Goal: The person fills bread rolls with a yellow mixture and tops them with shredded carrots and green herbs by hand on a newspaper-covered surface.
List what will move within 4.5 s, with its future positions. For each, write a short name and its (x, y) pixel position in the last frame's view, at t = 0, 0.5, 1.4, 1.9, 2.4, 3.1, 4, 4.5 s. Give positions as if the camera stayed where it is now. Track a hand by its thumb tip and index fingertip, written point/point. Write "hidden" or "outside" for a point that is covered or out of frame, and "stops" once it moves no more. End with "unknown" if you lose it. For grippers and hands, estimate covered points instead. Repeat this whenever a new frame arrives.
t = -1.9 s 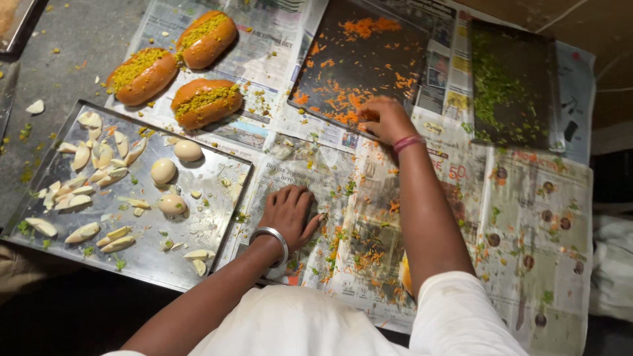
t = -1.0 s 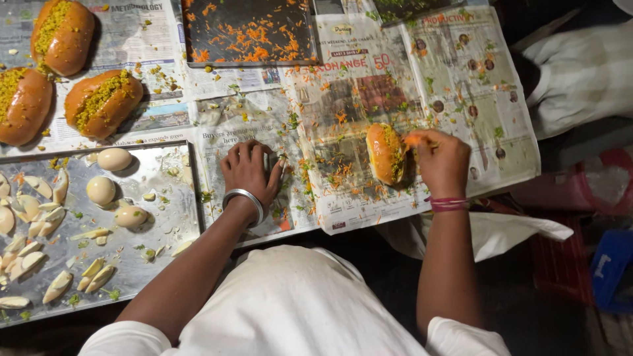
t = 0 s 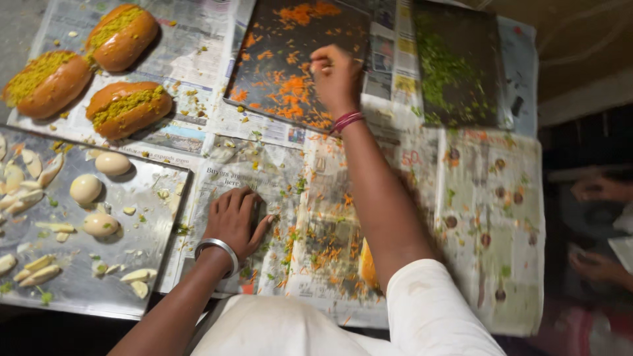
boiled egg slice: hidden hidden hidden (198, 186) (390, 259) (386, 259) (397, 251) (396, 258)
left hand: (269, 219)/(256, 195) (267, 218)/(250, 195) (248, 227)/(240, 202) (261, 243)/(259, 211) (266, 236)/(259, 220) (265, 234)/(258, 217) (272, 227)/(262, 212) (273, 228)/(259, 211)
right hand: (316, 70)/(313, 64) (150, 122)/(142, 118) (14, 181)/(17, 179) (193, 193)/(189, 183) (389, 270)/(394, 273) (393, 259)/(396, 250) (397, 264)/(395, 249) (446, 153)/(442, 153)

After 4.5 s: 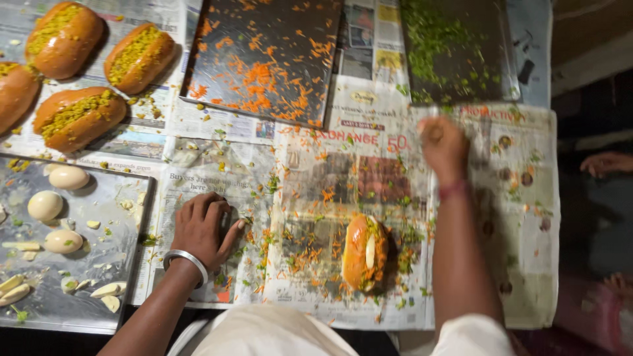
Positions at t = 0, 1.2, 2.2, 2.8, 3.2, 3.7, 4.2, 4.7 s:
bread roll with yellow filling: (365, 252) (365, 252) (365, 252) (376, 234) (480, 205) (489, 186) (489, 186) hidden
bread roll with yellow filling: (79, 118) (79, 118) (79, 118) (79, 118) (79, 118) (79, 118) (79, 118) (62, 123)
boiled egg slice: (370, 251) (370, 251) (370, 251) (383, 245) (490, 206) (469, 210) (432, 218) hidden
pinch of chopped green herbs: hidden (382, 280) (339, 263) (373, 243) (488, 200) (466, 203) (430, 208) hidden
left hand: (240, 224)/(226, 207) (239, 222)/(229, 207) (238, 220)/(229, 208) (238, 220)/(229, 209) (240, 219)/(229, 206) (236, 218)/(224, 204) (223, 228)/(221, 204) (216, 233)/(220, 216)
right hand: (430, 128)/(426, 128) (403, 260)/(405, 248) (375, 252)/(372, 240) (369, 247)/(389, 208) (474, 207)/(494, 173) (475, 197)/(474, 195) (141, 192)/(140, 172) (70, 119)/(22, 105)

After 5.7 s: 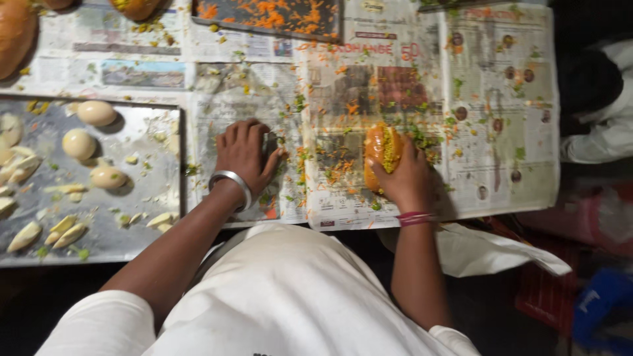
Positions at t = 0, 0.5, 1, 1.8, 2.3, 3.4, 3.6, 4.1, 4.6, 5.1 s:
pinch of shredded carrot: hidden hidden hidden hidden hidden hidden hidden (296, 12) (348, 16) (426, 146)
left hand: (279, 153)/(264, 129) (272, 153)/(257, 126) (267, 156)/(256, 129) (263, 156)/(255, 131) (263, 156)/(255, 129) (272, 158)/(263, 140) (273, 159)/(264, 140) (272, 159)/(260, 139) (271, 157)/(259, 139) (277, 160)/(267, 143)
right hand: (370, 163)/(404, 132) (214, 151)/(209, 143) (35, 192)/(33, 194) outside outside/(1, 186) (385, 141)/(390, 140) (384, 146)/(387, 144) (299, 16)/(295, 7) (342, 23)/(338, 15) (420, 147)/(420, 138)

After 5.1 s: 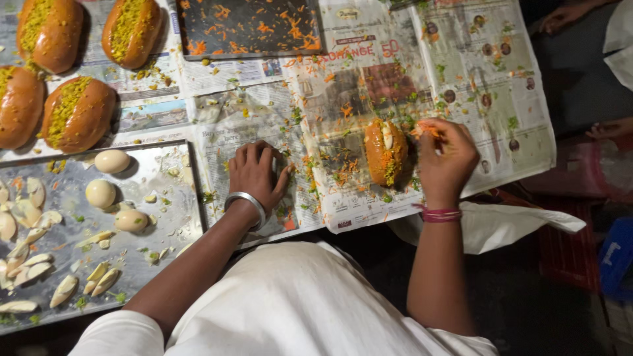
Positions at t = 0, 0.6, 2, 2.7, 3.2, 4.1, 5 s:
bread roll with yellow filling: (386, 152) (386, 152) (386, 152) (386, 152) (383, 141) (514, 88) (476, 87)
bread roll with yellow filling: (133, 31) (133, 31) (133, 31) (133, 31) (133, 31) (133, 31) (110, 37)
boiled egg slice: (388, 136) (388, 136) (388, 136) (388, 136) (389, 127) (516, 75) hidden
pinch of chopped green herbs: hidden hidden (460, 31) (404, 132) hidden hidden hidden
left hand: (286, 171)/(274, 157) (288, 170)/(277, 156) (285, 150)/(264, 136) (287, 156)/(274, 140) (287, 156)/(274, 140) (289, 156)/(268, 140) (275, 163)/(257, 147)
right hand: (420, 133)/(419, 124) (403, 100)/(404, 94) (459, 46)/(462, 38) (438, 138)/(442, 131) (366, 157)/(399, 106) (496, 103)/(521, 57) (136, 36)/(78, 29)

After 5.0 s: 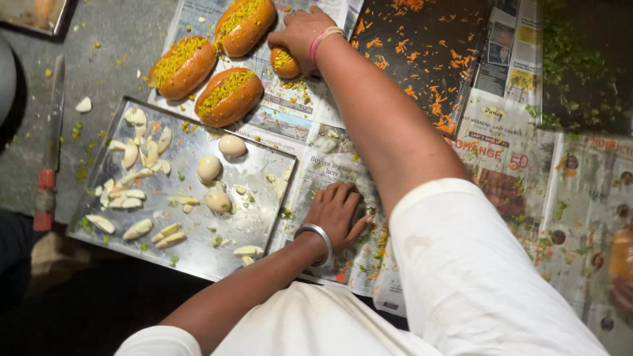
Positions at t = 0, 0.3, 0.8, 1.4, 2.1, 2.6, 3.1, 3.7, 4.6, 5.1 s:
bread roll with yellow filling: (288, 57) (322, 79) (458, 252) (448, 251) stops
boiled egg slice: hidden hidden hidden hidden hidden hidden hidden (421, 223) (456, 247) (458, 249)
left hand: (366, 220)/(356, 196) (367, 223)/(356, 197) (365, 224)/(358, 202) (356, 216)/(349, 188) (348, 230)/(342, 197) (352, 228)/(345, 197) (350, 224)/(343, 195) stops
right hand: (309, 67)/(272, 47) (327, 107)/(323, 56) (442, 251)/(481, 242) (250, 178)/(248, 169) (121, 183)/(110, 175) (132, 188)/(126, 185) (140, 192)/(131, 189) (421, 227)/(422, 219) (456, 253)/(467, 229) (424, 228)/(428, 216)

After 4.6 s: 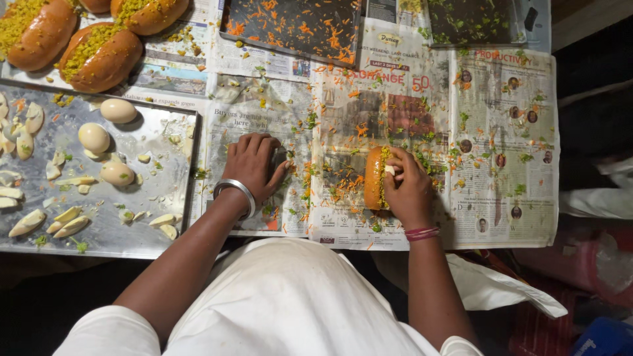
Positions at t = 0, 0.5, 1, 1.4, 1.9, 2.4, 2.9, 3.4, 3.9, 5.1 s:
boiled egg slice: hidden hidden hidden hidden (268, 144) (396, 176) (394, 192) stops
left hand: (286, 165)/(276, 144) (288, 164)/(276, 145) (283, 167)/(271, 140) (282, 168)/(274, 142) (286, 174)/(280, 165) (292, 170)/(283, 150) (293, 171)/(285, 149) (293, 170)/(286, 147) (290, 152)/(273, 131) (294, 151)/(274, 130)
right hand: (390, 173)/(394, 149) (355, 154)/(356, 140) (60, 180)/(49, 176) (54, 179)/(48, 176) (271, 146)/(269, 132) (400, 184)/(407, 170) (418, 189)/(421, 181) (399, 188)/(402, 183) (460, 38)/(461, 36) (445, 32)/(437, 15)

